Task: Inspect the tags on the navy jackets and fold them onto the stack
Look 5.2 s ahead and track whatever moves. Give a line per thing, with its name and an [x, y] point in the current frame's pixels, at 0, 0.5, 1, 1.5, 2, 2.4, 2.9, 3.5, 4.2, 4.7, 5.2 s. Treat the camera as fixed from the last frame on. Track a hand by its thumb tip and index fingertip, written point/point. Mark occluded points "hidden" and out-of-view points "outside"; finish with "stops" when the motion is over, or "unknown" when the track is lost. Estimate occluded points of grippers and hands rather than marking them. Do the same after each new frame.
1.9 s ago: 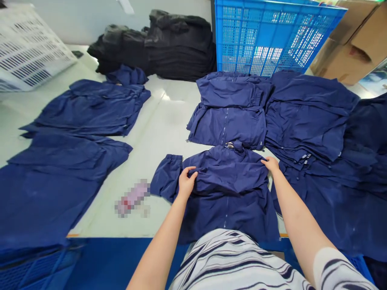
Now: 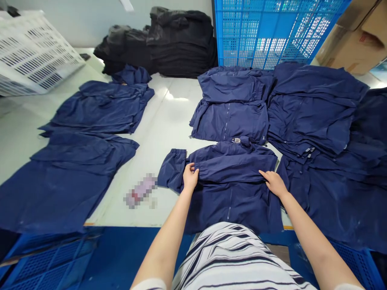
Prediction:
left hand: [197, 170]/[194, 165] [221, 182]/[220, 171] [186, 172]/[175, 166] [148, 153]/[156, 150] [215, 169]/[221, 161] [199, 182]/[202, 168] [190, 181]/[192, 178] [222, 175]/[217, 163] [219, 175]/[216, 164] [218, 175]/[216, 164] unknown
right hand: [266, 181]/[259, 173] [243, 182]/[239, 172] [227, 187]/[219, 177] [216, 187]/[210, 177] [261, 182]/[261, 179] [259, 185]/[265, 181] [274, 172]/[276, 167] [247, 178]/[247, 170] [242, 146]/[242, 142] [248, 136]/[244, 133] [241, 133]/[246, 124]

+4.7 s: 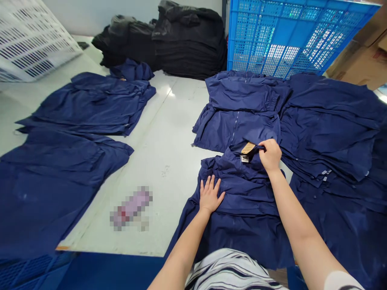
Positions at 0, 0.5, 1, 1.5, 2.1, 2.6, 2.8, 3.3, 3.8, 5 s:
navy hooded jacket: [237, 205] [237, 205] [236, 205] [235, 202] [233, 203] [234, 201] [237, 169] [237, 151] [240, 123] [236, 123]
right hand: [260, 151]/[255, 147] [251, 146]/[257, 136] [254, 143]/[255, 135] [259, 202]/[256, 190] [263, 191]/[263, 169] [276, 181]/[271, 176] [289, 155]/[282, 153] [286, 122]/[280, 124] [262, 89]/[265, 79] [252, 120]/[251, 113]

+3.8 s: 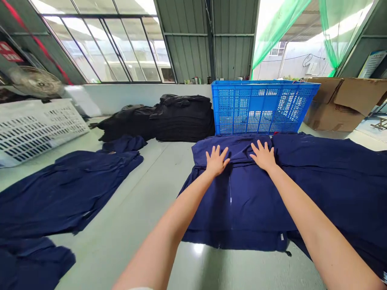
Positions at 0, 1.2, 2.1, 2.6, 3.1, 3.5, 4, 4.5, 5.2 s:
navy hooded jacket: [30, 264] [30, 264] [30, 264] [30, 264] outside outside outside outside outside
left hand: [228, 156]/[225, 145] [226, 198]/[228, 189] outside outside outside outside outside outside outside
right hand: [251, 153]/[252, 142] [248, 186]/[246, 177] outside outside outside [39, 272]/[51, 271] [201, 285]/[205, 287] outside outside

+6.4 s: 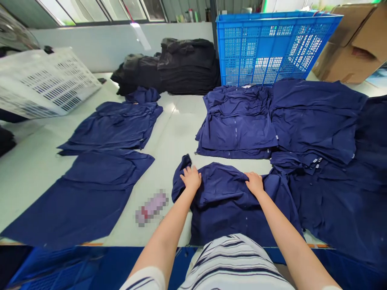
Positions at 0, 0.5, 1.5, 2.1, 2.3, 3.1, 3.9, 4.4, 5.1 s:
navy hooded jacket: [233, 201] [237, 211] [234, 206] [246, 196] [244, 196] [239, 202] [238, 212] stops
left hand: [201, 172]/[197, 165] [222, 194]/[228, 186] [209, 190]/[214, 186] [228, 188]/[225, 175] [225, 196]/[220, 176] [232, 192]/[227, 177] [234, 198]/[239, 195] [236, 199]/[234, 184] [233, 201]/[238, 198]
right hand: [248, 181]/[243, 174] [245, 192]/[244, 193] [249, 181]/[246, 180] [264, 182]/[262, 172] [262, 194]/[264, 180] [255, 189]/[254, 178] [244, 190]/[241, 180] [243, 190]/[240, 183] [243, 181]/[242, 191]

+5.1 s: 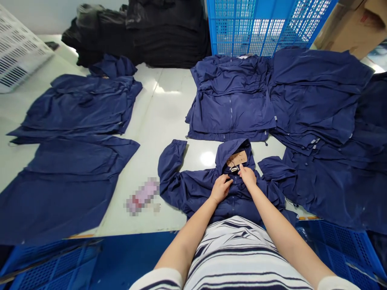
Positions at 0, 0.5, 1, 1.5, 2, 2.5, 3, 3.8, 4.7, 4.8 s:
navy hooded jacket: [234, 196] [234, 196] [235, 195] [234, 197] [234, 194] [235, 185] [234, 188] [232, 167] [229, 173] [231, 172]
left hand: [229, 184]/[233, 181] [230, 181]/[231, 177] [230, 180]/[232, 173] [230, 180]/[232, 173] [230, 181]/[232, 179] [225, 162]/[224, 154] [209, 174]/[211, 166] [225, 174]/[220, 161] [233, 176]/[230, 164] [232, 175]/[230, 164]
right hand: [239, 165]/[238, 175] [237, 173]/[236, 176] [237, 173]/[237, 176] [238, 173]/[238, 176] [237, 172]/[237, 175] [252, 166]/[255, 155] [251, 165]/[247, 159] [250, 174]/[246, 164] [269, 158]/[274, 150] [281, 152]/[279, 147]

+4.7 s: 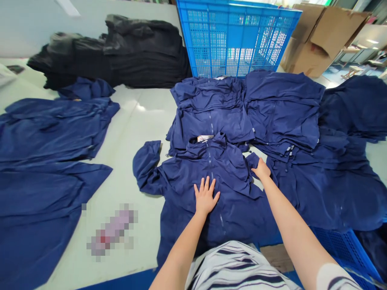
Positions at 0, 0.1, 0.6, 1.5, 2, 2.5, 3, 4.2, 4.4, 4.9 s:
navy hooded jacket: [215, 189] [216, 189] [216, 189] [216, 192] [216, 190] [216, 190] [216, 188] [215, 198] [216, 198] [216, 201]
left hand: [218, 192]/[215, 180] [218, 192]/[215, 180] [219, 193]/[216, 180] [182, 181]/[179, 171] [177, 189]/[176, 179] [178, 187]/[175, 179] [198, 185]/[195, 178] [159, 177]/[147, 175] [150, 180]/[150, 179] [183, 176]/[188, 166]
right hand: [254, 169]/[257, 160] [263, 162]/[261, 158] [274, 145]/[271, 138] [246, 147]/[243, 147] [242, 145]/[242, 145] unknown

